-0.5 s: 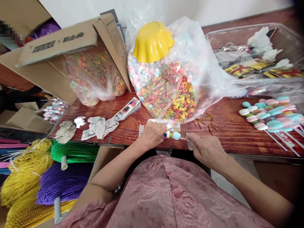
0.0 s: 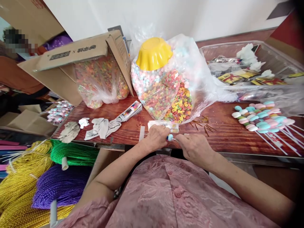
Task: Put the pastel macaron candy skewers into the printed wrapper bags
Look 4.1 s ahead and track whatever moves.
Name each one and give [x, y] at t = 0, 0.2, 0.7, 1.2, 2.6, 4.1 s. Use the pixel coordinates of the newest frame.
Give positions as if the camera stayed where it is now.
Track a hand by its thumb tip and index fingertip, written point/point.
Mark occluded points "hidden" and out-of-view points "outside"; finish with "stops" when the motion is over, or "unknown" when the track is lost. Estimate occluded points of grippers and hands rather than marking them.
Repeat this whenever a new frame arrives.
pastel macaron candy skewer: [169, 137] [170, 139] [171, 145] [172, 142] [170, 139] [161, 153]
printed clear wrapper bag: [152, 136] [146, 137] [170, 146] [171, 146] [168, 141] [157, 154]
left hand: [167, 138]/[166, 134] [169, 141]/[168, 137] [181, 138]/[176, 144] [177, 129]/[173, 138] [178, 136]/[174, 141] [175, 151]/[171, 155]
right hand: [182, 140]/[180, 143] [174, 140]/[172, 142] [178, 131]/[172, 125] [175, 128]/[175, 134] [201, 126]/[199, 127] [181, 149]/[175, 150]

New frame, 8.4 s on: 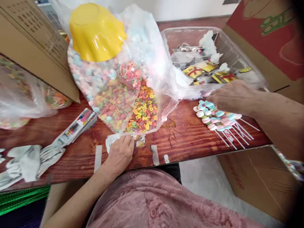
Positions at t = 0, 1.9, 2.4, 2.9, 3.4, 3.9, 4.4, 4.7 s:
blue and white macaron candy skewer: hidden hidden [224, 98] [153, 156] [140, 157] [161, 147] [165, 152] [165, 151]
left hand: [129, 145]/[133, 142] [133, 142]/[133, 144] [135, 143]/[136, 141] [140, 139]/[155, 134] [133, 145]/[138, 132] [133, 150]/[132, 143] [124, 153]/[127, 154] [126, 150]/[129, 150]
right hand: [217, 103]/[216, 104] [228, 101]/[226, 105] [234, 97]/[237, 100] [178, 160]/[170, 161] [154, 163]/[152, 167] [172, 158]/[171, 157] [175, 165]/[175, 164] [175, 165]/[175, 164]

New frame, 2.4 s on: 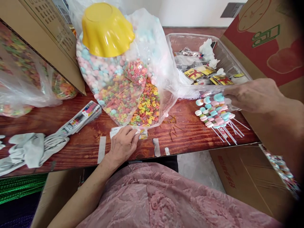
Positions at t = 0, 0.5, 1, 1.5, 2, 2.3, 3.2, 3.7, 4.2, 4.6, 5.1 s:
blue and white macaron candy skewer: [219, 98] [156, 144] [144, 146] [161, 139] [166, 144] [166, 144] [157, 144] [154, 136] [149, 141] [150, 145] [150, 148]
left hand: [139, 134]/[138, 133] [146, 127]/[159, 125] [139, 132]/[143, 122] [138, 139]/[136, 133] [126, 144]/[129, 146] [128, 141]/[131, 142] [126, 139]/[123, 143] stops
right hand: [227, 98]/[229, 100] [178, 149]/[171, 150] [156, 153]/[154, 156] [171, 149]/[171, 149] [175, 155]/[174, 154] [175, 155]/[175, 155] [167, 154]/[166, 153] [166, 147]/[165, 146] [162, 153]/[159, 152] [166, 154]/[161, 152] [166, 156]/[162, 155]

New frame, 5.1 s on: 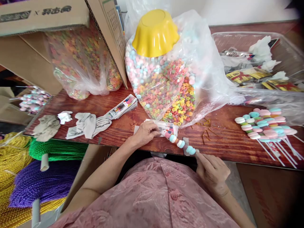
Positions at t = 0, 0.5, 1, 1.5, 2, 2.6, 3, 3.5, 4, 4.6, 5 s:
blue and white macaron candy skewer: [181, 144] [181, 138] [179, 137] [180, 143] [182, 138] [203, 122] [172, 124] [178, 117] [200, 122] [190, 133] [184, 135]
printed clear wrapper bag: [161, 130] [162, 131] [161, 133] [161, 136] [163, 133] [164, 130] [163, 131] [166, 131] [164, 131] [165, 131] [167, 131]
left hand: [159, 133]/[157, 134] [160, 134]/[157, 138] [159, 136]/[157, 139] [163, 138]/[157, 139] [161, 134]/[160, 139] [160, 129]/[158, 133] [166, 131]/[164, 135] [167, 132]/[166, 137] [160, 126]/[159, 130] [163, 129]/[162, 132] [167, 132]/[167, 134]
right hand: [199, 156]/[195, 154] [205, 146]/[197, 143] [201, 143]/[195, 142] [201, 144]/[195, 145] [203, 143]/[197, 143] [204, 137]/[201, 135] [174, 137]/[174, 132] [178, 135]/[178, 135] [206, 134]/[200, 132] [207, 142]/[205, 141] [207, 140]/[203, 141]

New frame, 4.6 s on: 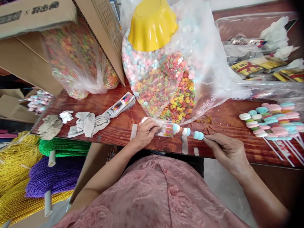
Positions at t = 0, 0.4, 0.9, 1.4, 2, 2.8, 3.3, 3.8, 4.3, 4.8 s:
blue and white macaron candy skewer: [187, 132] [182, 133] [176, 133] [169, 137] [166, 137] [167, 136] [165, 124] [158, 120] [154, 125] [150, 117]
printed clear wrapper bag: [161, 130] [164, 130] [163, 130] [162, 135] [161, 136] [160, 133] [146, 108] [144, 105] [144, 107] [143, 112]
left hand: [160, 127]/[159, 130] [164, 131]/[164, 132] [169, 135]/[167, 129] [170, 140]/[165, 138] [169, 144]/[163, 137] [164, 137]/[169, 125] [145, 130]/[132, 104] [151, 98]/[151, 112] [154, 109]/[153, 116] [134, 91]/[140, 104]
right hand: [205, 141]/[203, 140] [205, 139]/[200, 140] [198, 140]/[193, 139] [190, 144]/[182, 144] [188, 140]/[184, 143] [184, 140]/[182, 145] [178, 136]/[177, 145] [176, 133]/[168, 128] [159, 132]/[162, 140] [167, 131]/[162, 127]

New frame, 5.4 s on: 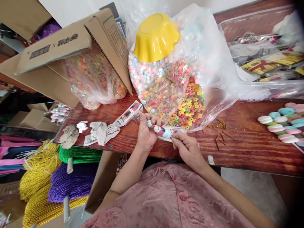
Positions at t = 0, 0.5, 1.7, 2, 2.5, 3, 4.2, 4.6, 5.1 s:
blue and white macaron candy skewer: [159, 130] [158, 131] [158, 130] [158, 130] [153, 129] [158, 131] [159, 130] [155, 131] [156, 131]
printed clear wrapper bag: [151, 124] [149, 121] [152, 124] [152, 125] [148, 125] [153, 126] [156, 128] [152, 129] [153, 129]
left hand: [141, 109]/[149, 121] [159, 116]/[156, 125] [160, 115]/[156, 113] [158, 115]/[158, 118] [138, 115]/[147, 120] [151, 118]/[160, 125] [156, 118]/[160, 125] [149, 117]/[153, 124] [148, 119]/[155, 125]
right hand: [173, 138]/[172, 143] [166, 142]/[169, 148] [170, 142]/[168, 144] [169, 142]/[165, 143] [166, 147]/[160, 141] [169, 143]/[165, 146] [173, 140]/[172, 145] [169, 144]/[168, 149] [169, 140]/[171, 147]

